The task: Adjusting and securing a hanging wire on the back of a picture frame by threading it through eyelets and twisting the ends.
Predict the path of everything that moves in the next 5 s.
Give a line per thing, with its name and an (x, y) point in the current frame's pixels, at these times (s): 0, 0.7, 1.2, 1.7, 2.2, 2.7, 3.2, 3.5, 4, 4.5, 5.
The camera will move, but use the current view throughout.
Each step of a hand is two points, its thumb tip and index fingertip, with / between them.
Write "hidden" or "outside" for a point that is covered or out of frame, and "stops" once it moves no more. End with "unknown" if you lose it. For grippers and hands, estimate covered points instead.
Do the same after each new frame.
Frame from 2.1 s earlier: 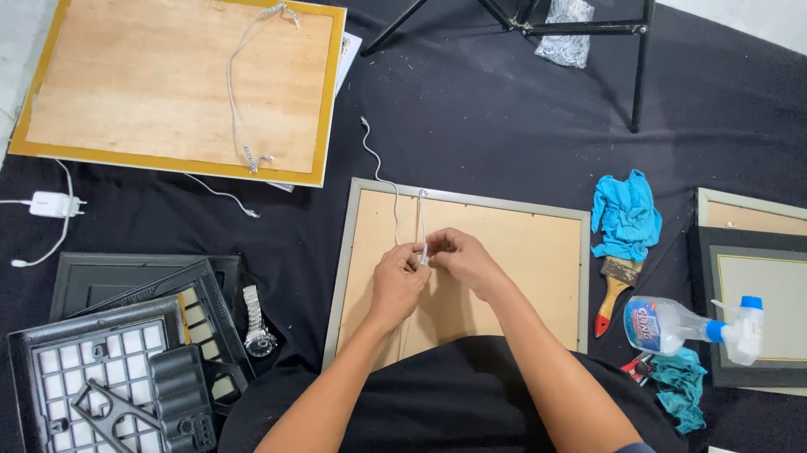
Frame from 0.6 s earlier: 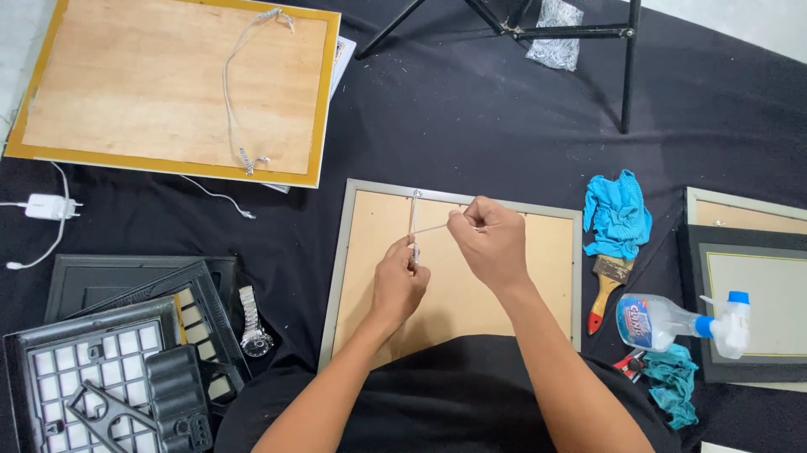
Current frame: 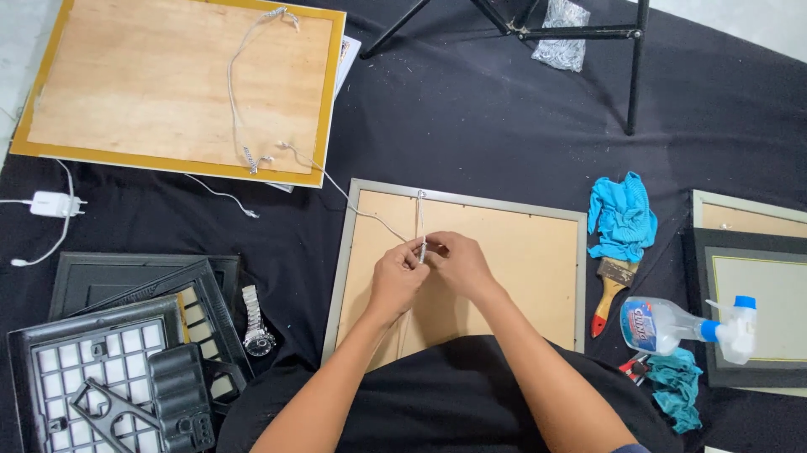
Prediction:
left hand: (422, 273)/(419, 277) (423, 273)/(417, 276) (423, 273)/(414, 277) (422, 275)/(424, 270) (421, 274)/(424, 262) (423, 271)/(418, 276) (424, 275)/(415, 278) (423, 273)/(414, 276) (422, 275)/(425, 271) (419, 271)/(423, 259) (421, 272)/(417, 274)
right hand: (426, 256)/(424, 240) (439, 246)/(436, 247) (429, 249)/(427, 251) (444, 216)/(440, 225) (450, 206)/(442, 184) (427, 257)/(424, 242) (437, 246)/(431, 254) (440, 241)/(436, 251) (448, 219)/(444, 227) (459, 202)/(460, 223) (443, 240)/(440, 220)

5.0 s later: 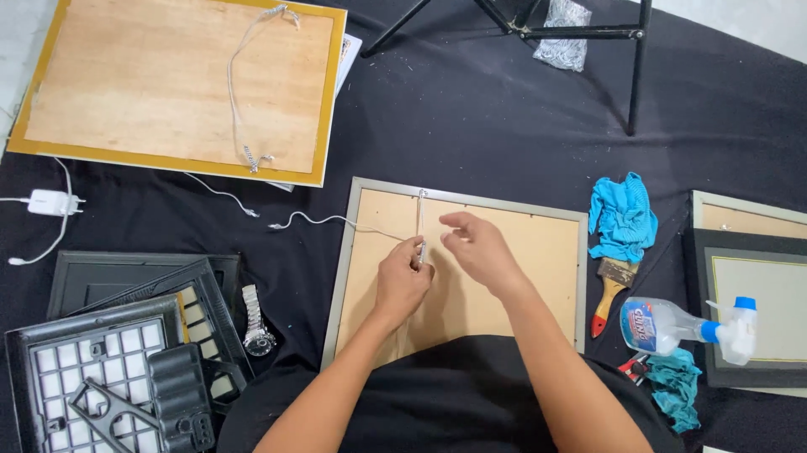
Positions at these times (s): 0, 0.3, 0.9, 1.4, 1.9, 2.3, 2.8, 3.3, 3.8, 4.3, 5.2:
white picture hanging wire: (420, 249) (425, 249) (425, 249) (424, 250) (426, 250) (427, 243) (422, 246) (425, 249) (424, 249) (421, 232) (426, 247)
right hand: (446, 240)/(443, 220) (427, 255)/(422, 245) (432, 248)/(422, 243) (429, 247)/(421, 247) (438, 240)/(429, 243) (450, 226)/(441, 236) (444, 213)/(435, 196) (433, 254)/(427, 240) (442, 239)/(437, 244) (449, 210)/(445, 217) (428, 247)/(421, 240)

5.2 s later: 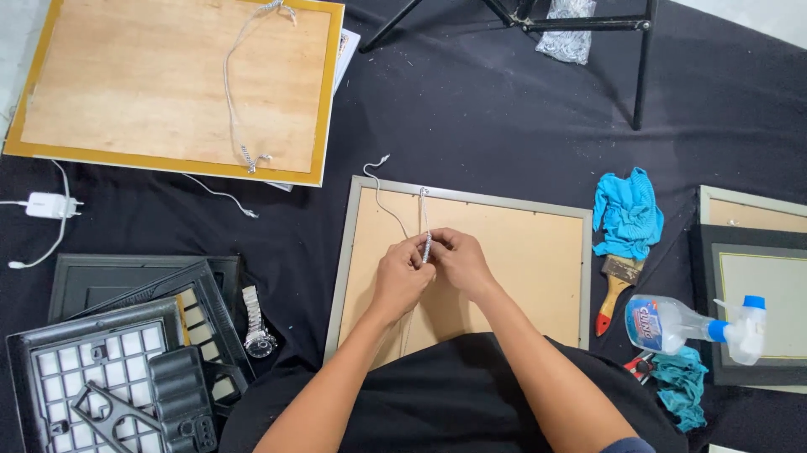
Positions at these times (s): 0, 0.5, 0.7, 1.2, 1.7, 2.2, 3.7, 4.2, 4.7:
white picture hanging wire: (426, 245) (427, 249) (425, 246) (422, 229) (425, 237) (426, 247) (422, 245) (428, 244) (430, 244)
right hand: (428, 245)/(421, 238) (435, 252)/(428, 259) (452, 233)/(447, 240) (472, 205)/(466, 210) (443, 218)/(436, 197) (433, 250)/(433, 244) (441, 238)/(436, 229) (430, 247)/(426, 244) (442, 245)/(438, 252)

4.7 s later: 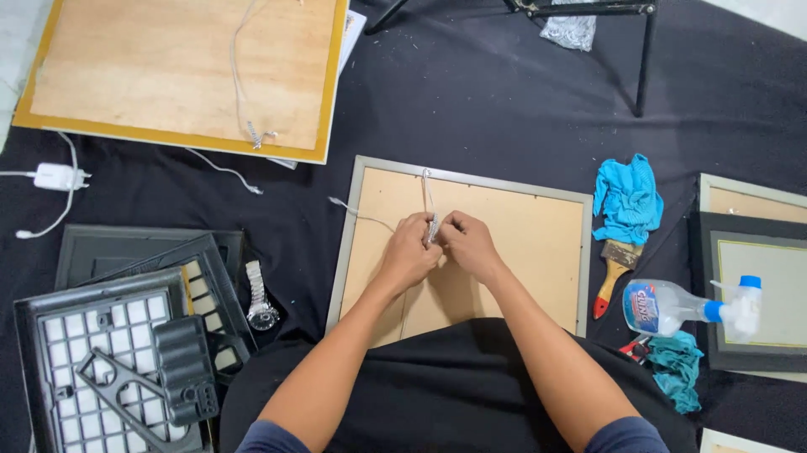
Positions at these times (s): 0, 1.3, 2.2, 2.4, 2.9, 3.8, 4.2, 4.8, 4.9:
white picture hanging wire: (431, 229) (416, 204) (428, 212) (430, 206) (432, 208) (433, 218) (420, 198) (433, 223) (434, 221)
left hand: (432, 250)/(422, 249) (429, 254)/(425, 241) (430, 253)/(434, 243) stops
right hand: (443, 231)/(439, 238) (386, 147)/(392, 154) (442, 214)/(432, 206) (438, 214)/(424, 202) (438, 221)/(423, 205) (452, 209)/(450, 212) (420, 152)/(424, 158) (444, 205)/(443, 205) (439, 207)/(440, 208)

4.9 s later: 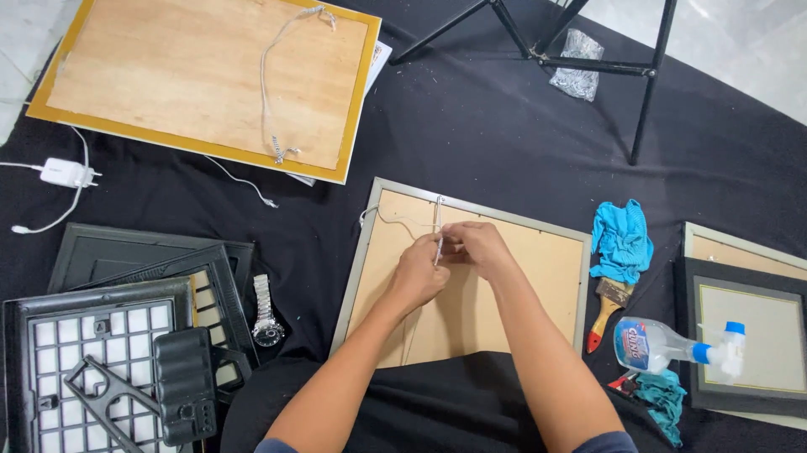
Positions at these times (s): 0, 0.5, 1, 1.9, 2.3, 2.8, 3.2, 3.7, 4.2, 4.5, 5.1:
white picture hanging wire: (440, 243) (435, 233) (440, 238) (432, 226) (439, 241) (435, 232) (441, 239) (433, 224) (437, 233) (440, 245) (443, 245)
right hand: (445, 230)/(443, 230) (432, 229)/(427, 229) (443, 238)/(435, 235) (402, 156)/(406, 170) (452, 226)/(448, 230) (434, 224)/(432, 228) (449, 237)/(450, 241) (428, 196)/(429, 198) (457, 209)/(453, 211) (445, 245)/(437, 241) (451, 233)/(450, 242)

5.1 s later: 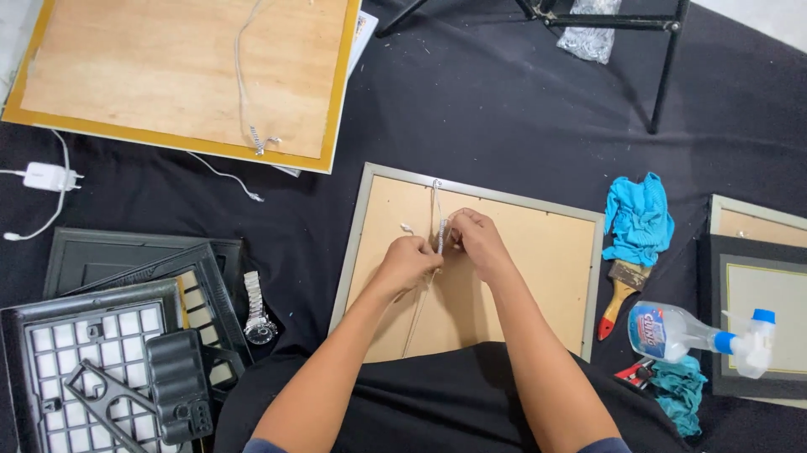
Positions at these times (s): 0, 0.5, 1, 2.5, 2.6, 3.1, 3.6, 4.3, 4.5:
white picture hanging wire: (441, 233) (438, 234) (430, 208) (431, 217) (432, 217) (440, 212) stops
left hand: (447, 265)/(433, 267) (427, 261)/(422, 258) (430, 256)/(431, 245) (437, 269)/(434, 259) (438, 269)/(437, 258) (439, 269)/(440, 256) stops
right hand: (448, 221)/(447, 230) (451, 220)/(454, 231) (410, 165)/(422, 181) (430, 218)/(431, 218) (433, 218)/(435, 215) (446, 211)/(448, 201) (444, 212)/(444, 204) (447, 206)/(451, 203) (449, 208)/(451, 202)

